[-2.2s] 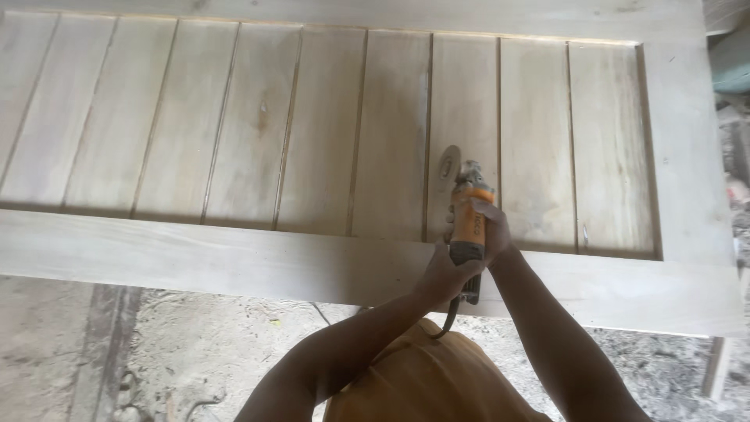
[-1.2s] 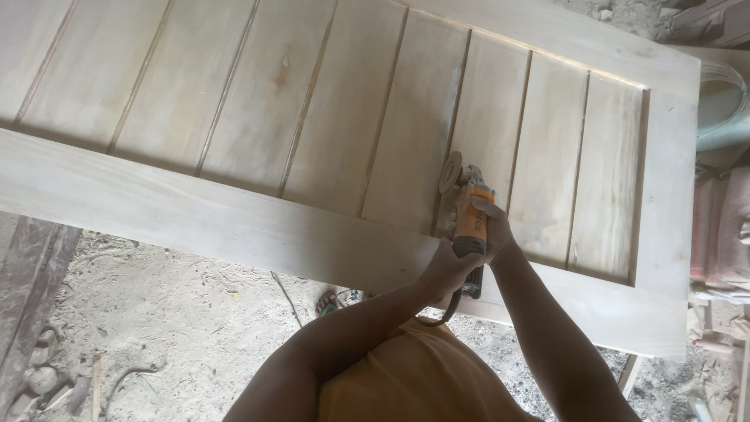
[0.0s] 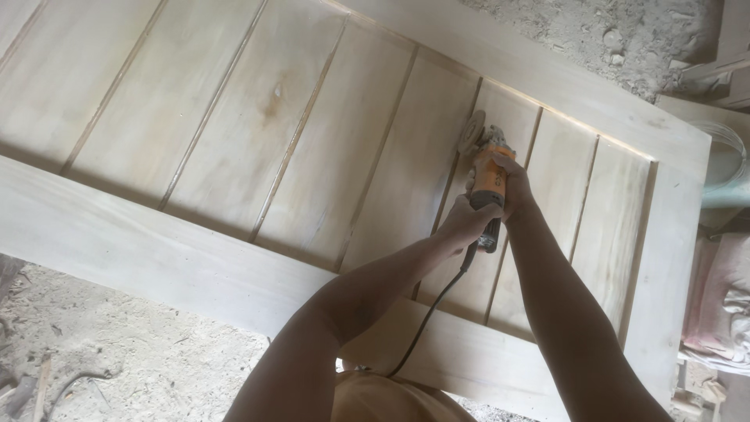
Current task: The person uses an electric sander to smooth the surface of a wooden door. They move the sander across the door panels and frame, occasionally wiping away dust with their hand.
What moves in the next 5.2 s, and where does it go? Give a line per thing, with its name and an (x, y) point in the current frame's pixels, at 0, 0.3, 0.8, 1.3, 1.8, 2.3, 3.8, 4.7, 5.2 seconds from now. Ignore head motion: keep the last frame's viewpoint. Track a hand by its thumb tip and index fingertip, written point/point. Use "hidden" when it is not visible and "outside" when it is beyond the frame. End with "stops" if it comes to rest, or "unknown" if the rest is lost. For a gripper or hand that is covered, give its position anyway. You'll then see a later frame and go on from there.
orange electric sander: (489, 178) (497, 152) (503, 129) (492, 178) (454, 321) outside (591, 401) outside outside
black power cord: (427, 319) (429, 300) (434, 281) (421, 312) (407, 405) outside (459, 414) outside (379, 380)
left hand: (500, 212)/(479, 204) (509, 183)/(491, 179) (513, 158)/(498, 158) (505, 209)/(489, 208) (467, 369)/(462, 357) outside/(462, 414) (444, 131)/(439, 133) (403, 298)/(412, 273) (359, 397)/(353, 403)
right hand: (493, 155)/(479, 157) (502, 126)/(488, 127) (508, 109)/(495, 109) (496, 155)/(483, 155) (459, 291)/(446, 283) outside (611, 413)/(588, 382) outside outside

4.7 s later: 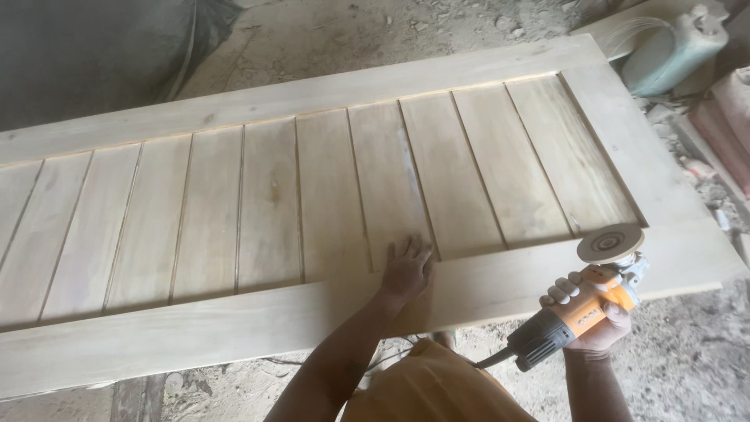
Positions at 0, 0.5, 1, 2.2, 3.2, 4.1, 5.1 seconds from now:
orange electric sander: (582, 305) (542, 313) (540, 222) (438, 143) (449, 177) (433, 121) (387, 221)
black power cord: (486, 362) (455, 352) (396, 370) (423, 303) (423, 316) (431, 273) (335, 395)
left hand: (431, 262)/(427, 241) (437, 346)/(443, 364) (259, 403)/outside (351, 398)/(345, 402) (343, 399)/(343, 390) (367, 369)/(364, 371) outside
right hand: (611, 307)/(584, 282) (574, 304)/(559, 272) (524, 238)/(528, 221) (419, 156)/(429, 147) (431, 187)/(436, 175) (417, 129)/(424, 122) (369, 234)/(378, 219)

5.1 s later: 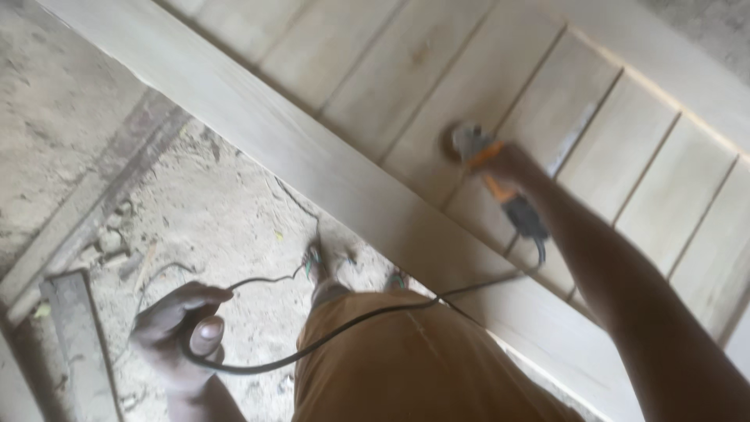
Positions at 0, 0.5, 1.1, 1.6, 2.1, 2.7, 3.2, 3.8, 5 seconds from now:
orange electric sander: (497, 178) (420, 137) (501, 5) (369, 70) (399, 19) outside (279, 18) outside outside
black power cord: (369, 314) (218, 239) (329, 143) (168, 145) (165, 91) (212, 28) outside outside outside
left hand: (214, 328)/(222, 293) (69, 194)/(97, 180) (233, 151)/(219, 160) (17, 111)/(28, 116) (25, 55)/(27, 56) (61, 28)/(66, 23) outside outside outside
right hand: (470, 174)/(488, 168) (398, 137)/(415, 134) (476, 6)/(490, 11) (347, 75)/(362, 70) (378, 9)/(398, 13) outside (256, 13)/(277, 16) outside outside

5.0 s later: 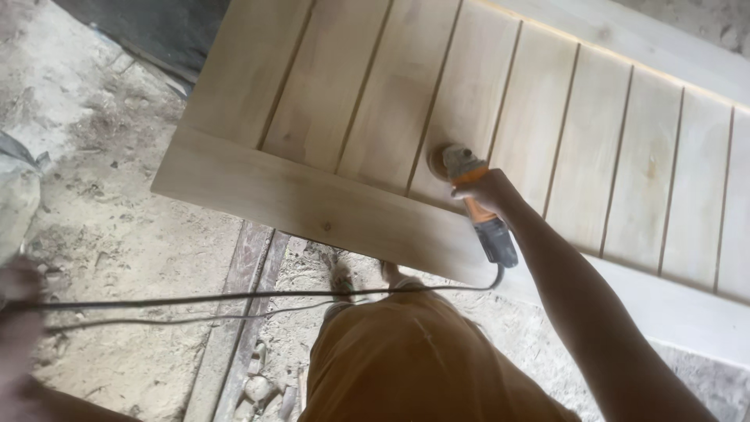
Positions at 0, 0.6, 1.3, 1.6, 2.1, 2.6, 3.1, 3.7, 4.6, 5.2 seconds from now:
orange electric sander: (476, 202) (475, 197) (463, 220) (493, 221) (495, 141) (496, 197) (493, 189) (495, 201) (504, 96) (511, 42)
black power cord: (270, 294) (353, 286) (339, 261) (368, 243) (382, 242) (383, 267) (373, 294) (371, 289) (407, 220) (416, 179)
left hand: (96, 264)/(88, 278) (207, 254)/(213, 261) (243, 163)/(231, 160) (270, 160)/(263, 166) (237, 169)/(246, 176) (256, 171)/(265, 191) (249, 178)/(270, 189) (269, 176)/(268, 181) (280, 176)/(272, 180) (293, 175)/(273, 180)
right hand: (457, 197)/(469, 193) (458, 202)/(467, 193) (445, 229)/(457, 218) (475, 227)/(483, 216) (471, 152)/(478, 148) (477, 203)/(486, 195) (473, 194)/(479, 190) (478, 202)/(480, 194) (485, 101)/(489, 94) (492, 46)/(502, 41)

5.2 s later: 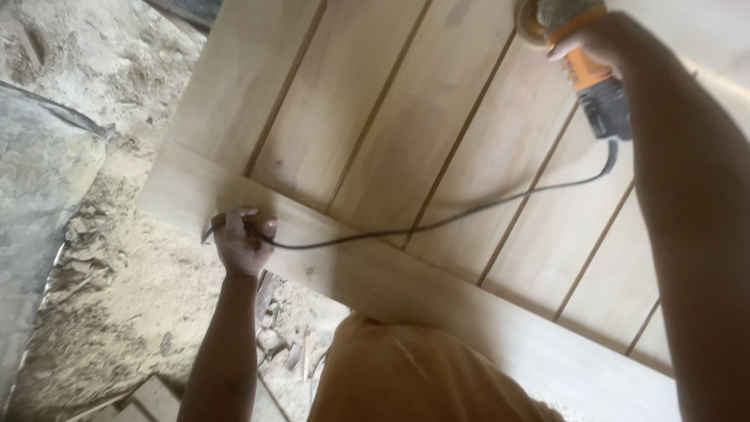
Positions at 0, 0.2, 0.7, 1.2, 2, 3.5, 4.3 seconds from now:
orange electric sander: (582, 61) (610, 81) (569, 147) (571, 142) (567, 158) (589, 94) (496, 204)
black power cord: (416, 230) (430, 219) (411, 258) (415, 236) (388, 259) (393, 239) (347, 352)
left hand: (274, 217)/(255, 215) (271, 211)/(256, 211) (265, 220)/(254, 218) (265, 217)/(256, 215) (206, 238)/(217, 216) (233, 230)/(235, 216) (209, 241)/(226, 227)
right hand: (553, 65)/(572, 55) (571, 74)/(585, 66) (544, 149)/(554, 141) (545, 151)/(560, 140) (540, 153)/(547, 148) (557, 86)/(574, 74) (467, 204)/(478, 197)

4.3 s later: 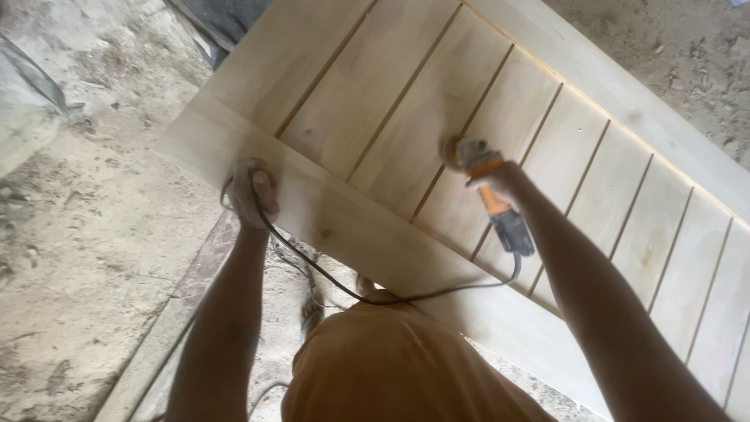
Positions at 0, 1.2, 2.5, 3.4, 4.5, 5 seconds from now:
orange electric sander: (490, 191) (424, 194) (454, 126) (461, 159) (468, 118) (480, 108)
black power cord: (369, 301) (324, 314) (364, 289) (341, 296) (362, 280) (364, 274)
right hand: (467, 189)/(474, 187) (402, 191)/(410, 185) (435, 127)/(447, 119) (440, 153)/(450, 152) (450, 113)/(463, 108) (461, 97)/(469, 94)

